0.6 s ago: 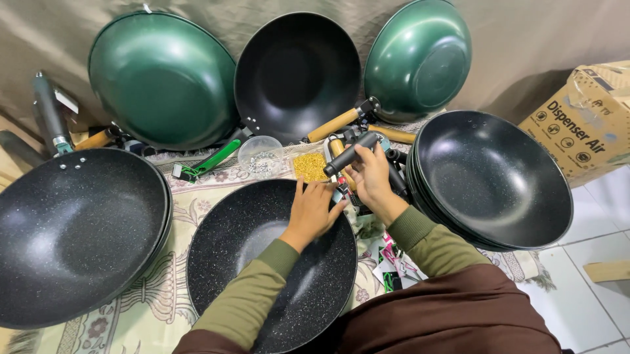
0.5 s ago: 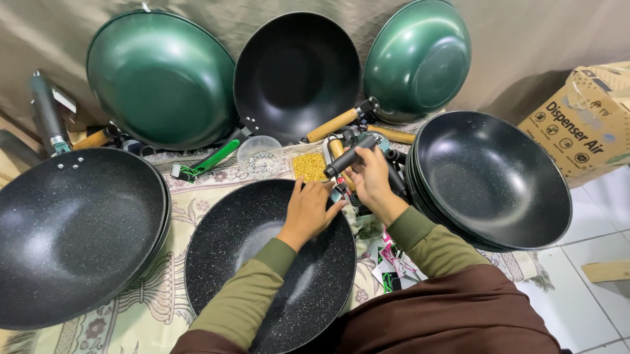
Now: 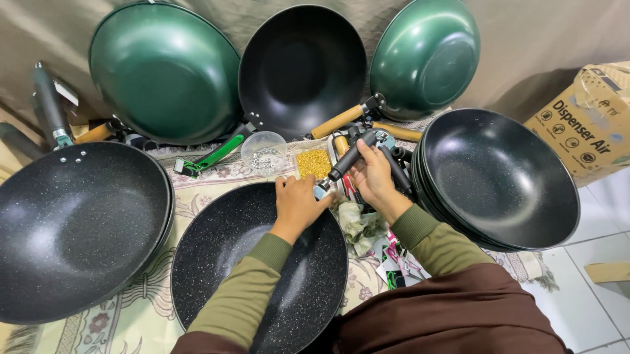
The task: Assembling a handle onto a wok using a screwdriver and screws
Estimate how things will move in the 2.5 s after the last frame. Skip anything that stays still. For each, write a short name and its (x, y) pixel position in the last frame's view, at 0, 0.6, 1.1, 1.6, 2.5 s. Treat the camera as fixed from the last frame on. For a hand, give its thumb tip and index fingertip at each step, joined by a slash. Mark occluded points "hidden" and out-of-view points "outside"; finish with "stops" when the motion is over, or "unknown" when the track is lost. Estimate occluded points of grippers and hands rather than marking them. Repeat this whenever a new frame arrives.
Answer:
right hand: (360, 141)/(365, 148) (364, 146)/(382, 137) (358, 147)/(377, 136) (349, 153)/(377, 140) (344, 156)/(373, 140)

